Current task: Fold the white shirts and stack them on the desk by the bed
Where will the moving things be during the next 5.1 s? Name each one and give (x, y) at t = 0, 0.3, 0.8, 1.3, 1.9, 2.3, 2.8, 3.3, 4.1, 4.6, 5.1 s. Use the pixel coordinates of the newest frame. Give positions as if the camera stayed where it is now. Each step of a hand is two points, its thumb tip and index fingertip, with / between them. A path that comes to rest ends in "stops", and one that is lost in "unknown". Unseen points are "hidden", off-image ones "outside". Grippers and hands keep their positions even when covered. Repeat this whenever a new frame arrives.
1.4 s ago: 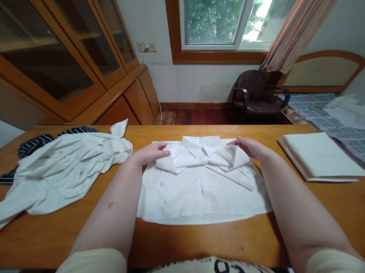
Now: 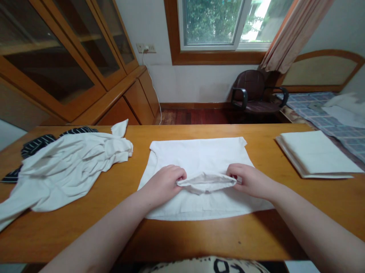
left hand: (182, 183)/(183, 184) (177, 207)/(180, 212) (175, 198)/(177, 193) (155, 182)/(154, 171) (155, 178)/(155, 172) (194, 156)/(193, 145) (170, 147)/(159, 139) (195, 174)/(193, 159) (166, 177)/(162, 162) (155, 141)/(149, 137) (160, 143)/(156, 135)
right hand: (232, 183)/(229, 183) (236, 198)/(230, 203) (234, 190)/(237, 194) (245, 174)/(251, 181) (246, 170)/(249, 174) (201, 154)/(202, 143) (223, 146)/(229, 136) (200, 179)/(203, 160) (228, 169)/(234, 153) (242, 136)/(246, 133) (237, 138)/(244, 127)

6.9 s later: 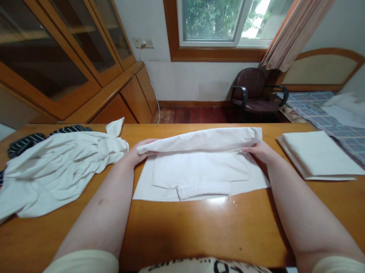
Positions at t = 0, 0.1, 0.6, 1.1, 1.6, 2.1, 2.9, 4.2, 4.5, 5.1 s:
left hand: (160, 153)/(161, 142) (160, 152)/(160, 143) (156, 147)/(153, 147) (148, 140)/(154, 132) (209, 201)/(206, 177) (209, 199)/(206, 176) (197, 187)/(200, 186) (150, 147)/(149, 155) (149, 148)/(149, 151) (154, 149)/(149, 140)

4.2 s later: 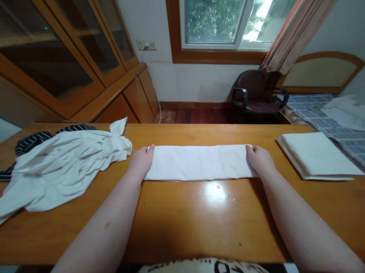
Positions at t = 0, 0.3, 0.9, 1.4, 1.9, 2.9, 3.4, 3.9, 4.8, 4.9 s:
left hand: (152, 146)/(151, 154) (151, 148)/(152, 150) (156, 148)/(151, 139) (189, 172)/(185, 153) (162, 159)/(155, 148) (166, 153)/(163, 143) (165, 153)/(163, 143) (201, 154)/(196, 141) (154, 160)/(145, 150) (154, 160)/(145, 151)
right hand: (248, 145)/(249, 153) (246, 147)/(246, 151) (242, 146)/(249, 143) (211, 166)/(215, 150) (230, 157)/(238, 144) (218, 146)/(228, 137) (200, 159)/(205, 146) unknown

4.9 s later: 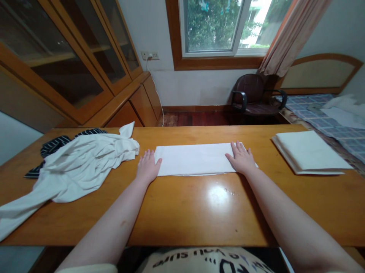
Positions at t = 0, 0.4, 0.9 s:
right hand: (227, 153)/(233, 143) (190, 163)/(195, 149) (185, 168)/(189, 155)

